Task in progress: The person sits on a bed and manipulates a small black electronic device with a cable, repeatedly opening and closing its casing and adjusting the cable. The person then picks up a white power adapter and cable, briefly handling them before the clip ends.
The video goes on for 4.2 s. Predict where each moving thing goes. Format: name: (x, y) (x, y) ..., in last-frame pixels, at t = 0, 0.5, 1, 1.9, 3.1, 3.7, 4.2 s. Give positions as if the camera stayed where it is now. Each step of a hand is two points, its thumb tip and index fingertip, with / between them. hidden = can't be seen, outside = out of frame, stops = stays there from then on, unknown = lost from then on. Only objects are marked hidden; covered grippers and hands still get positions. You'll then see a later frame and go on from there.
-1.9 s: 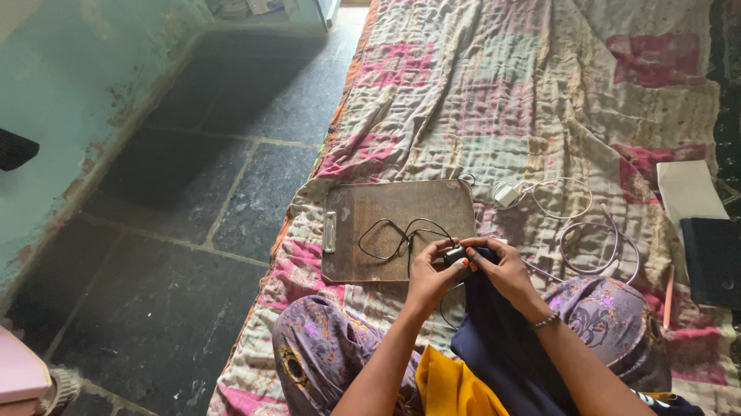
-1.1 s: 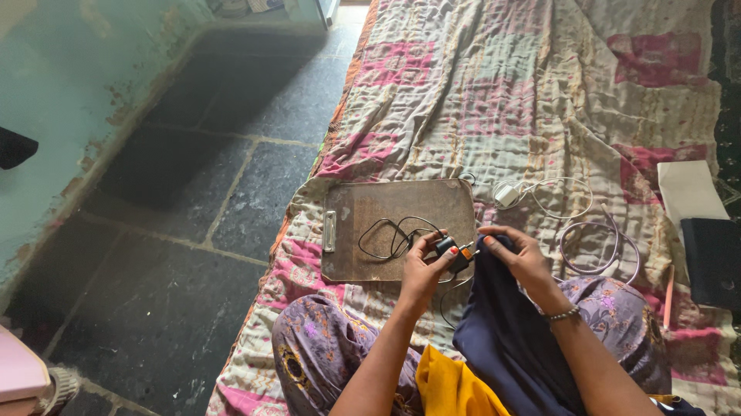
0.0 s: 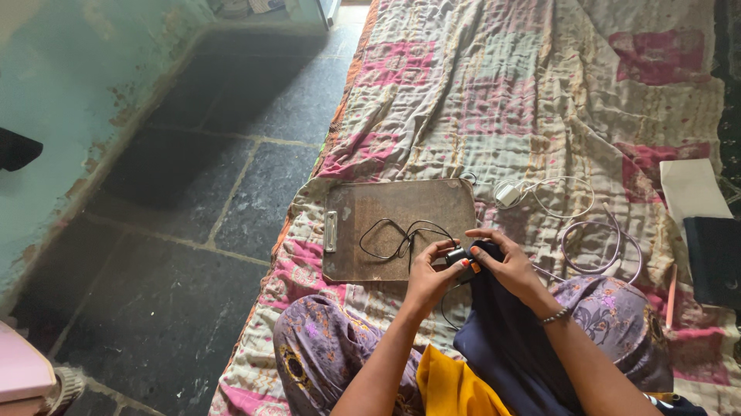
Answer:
left hand: (466, 263)/(457, 242) (460, 255)/(450, 236) (461, 256)/(452, 238) (453, 246)/(443, 245) (444, 242)/(451, 256) stops
right hand: (473, 252)/(469, 236) (479, 244)/(473, 235) (475, 249)/(468, 239) (464, 267)/(460, 229) (460, 270)/(457, 233) (459, 273)/(457, 240) (462, 266)/(461, 247)

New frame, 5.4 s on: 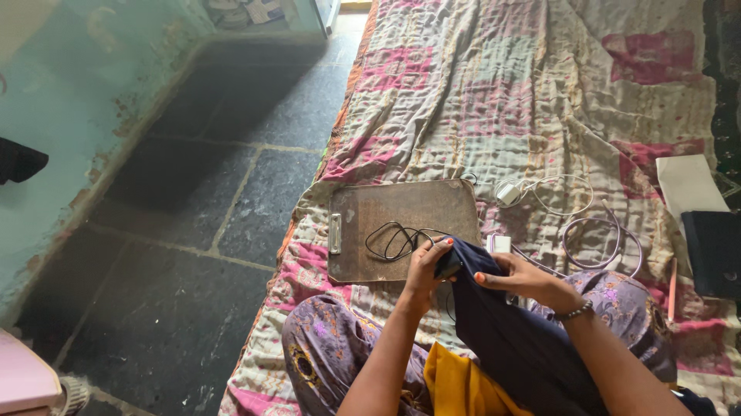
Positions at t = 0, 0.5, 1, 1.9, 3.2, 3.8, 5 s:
black charger with cable: (447, 265) (429, 258) (446, 248) (452, 237) (455, 231) (456, 237) (456, 243)
left hand: (447, 242)/(452, 243) (425, 236)/(435, 231) (441, 234)/(447, 228) (446, 237)/(447, 224) (450, 235)/(444, 228) (454, 239)/(449, 234) (467, 251)/(458, 239)
right hand: (480, 278)/(468, 272) (482, 237)/(474, 237) (464, 243)/(453, 234) (464, 248)/(459, 236) (486, 228)/(481, 238) (477, 240)/(471, 240) (478, 234)/(473, 238)

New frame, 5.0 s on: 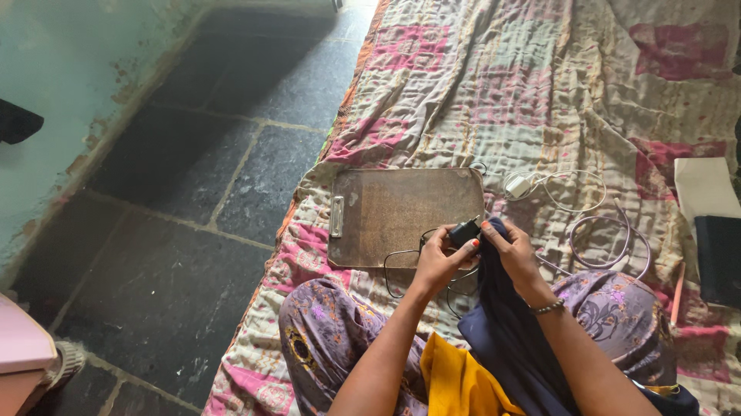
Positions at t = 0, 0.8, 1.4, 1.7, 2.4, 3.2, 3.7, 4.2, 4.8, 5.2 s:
left hand: (474, 243)/(465, 230) (471, 237)/(466, 229) (470, 236)/(467, 224) (472, 239)/(470, 227) (464, 234)/(460, 224) stops
right hand: (486, 226)/(481, 229) (483, 231)/(476, 232) (488, 224)/(480, 224) (486, 225)/(480, 229) (501, 218)/(493, 215) (482, 229)/(479, 229) (475, 235)/(467, 236) (501, 217)/(490, 221) (494, 222)/(487, 223) (480, 232)/(473, 233)

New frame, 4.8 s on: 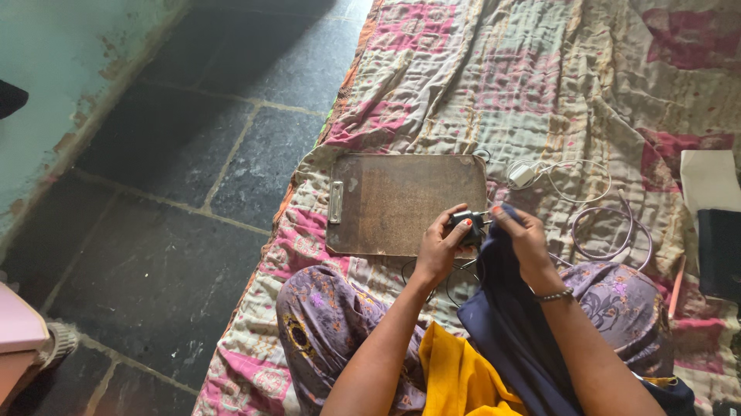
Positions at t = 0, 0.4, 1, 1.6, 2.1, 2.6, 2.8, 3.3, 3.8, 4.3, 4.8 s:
black charger with cable: (467, 224) (462, 223) (466, 215) (448, 205) (382, 186) (396, 192) (460, 217) (464, 225) (459, 222) (459, 219) (464, 223)
left hand: (467, 223)/(465, 207) (463, 221)/(461, 206) (473, 222)/(463, 199) (460, 214)/(442, 200) (399, 192)/(397, 190) (400, 194)/(398, 189) (468, 225)/(461, 217) (475, 227)/(470, 230) (470, 221)/(464, 223) (470, 220)/(464, 221) (474, 226)/(469, 229)
right hand: (498, 211)/(491, 212) (484, 221)/(477, 222) (487, 219)/(476, 225) (479, 222)/(470, 228) (475, 233)/(470, 241) (533, 196)/(523, 204) (499, 211)/(488, 211) (487, 219)/(482, 226) (492, 218)/(483, 222) (507, 206)/(497, 213) (487, 219)/(483, 226)

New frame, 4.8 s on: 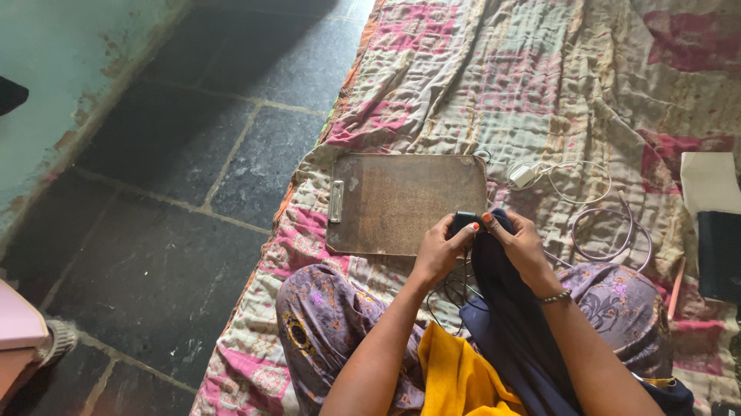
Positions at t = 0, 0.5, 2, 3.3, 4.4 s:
black charger with cable: (464, 223) (460, 220) (463, 224) (430, 207) (371, 213)
left hand: (474, 226)/(470, 229) (468, 220)/(466, 221) (470, 223)/(465, 213) (448, 218)/(429, 212) (398, 199)/(374, 192)
right hand: (487, 219)/(484, 226) (486, 222)/(479, 226) (480, 222)/(473, 230) (461, 239)/(454, 240) (481, 228)/(477, 242)

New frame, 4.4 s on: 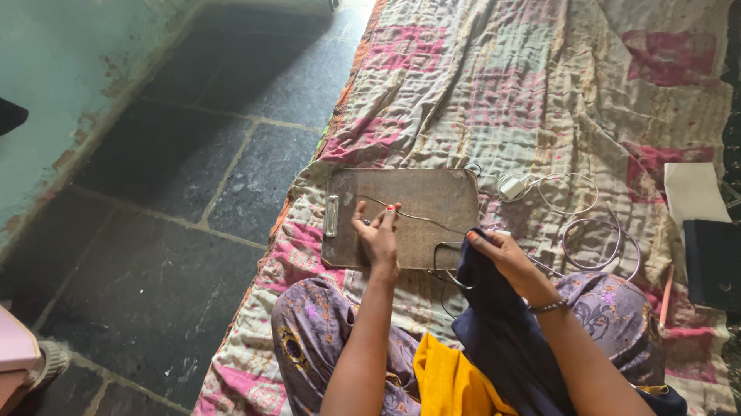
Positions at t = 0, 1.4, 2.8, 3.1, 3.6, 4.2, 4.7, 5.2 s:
black charger with cable: (366, 224) (371, 238) (371, 238) (371, 238) (374, 243) (372, 252) (393, 245) (382, 247)
navy blue cloth: (500, 326) (510, 356) (490, 330) (490, 317) (490, 322) (490, 324) stops
left hand: (393, 210)/(369, 204) outside/(702, 367) (489, 235)/(480, 238) (454, 237)/(447, 245) (411, 205)/(420, 201) (401, 209)/(408, 203) (385, 207)/(387, 200) (386, 205)/(395, 206)
right hand: (474, 239)/(470, 253) (482, 241)/(475, 251) (479, 233)/(473, 241) (469, 233)/(457, 238) (462, 244)/(459, 257) (466, 245)/(458, 254) (453, 259)/(449, 272) (452, 252)/(451, 266)

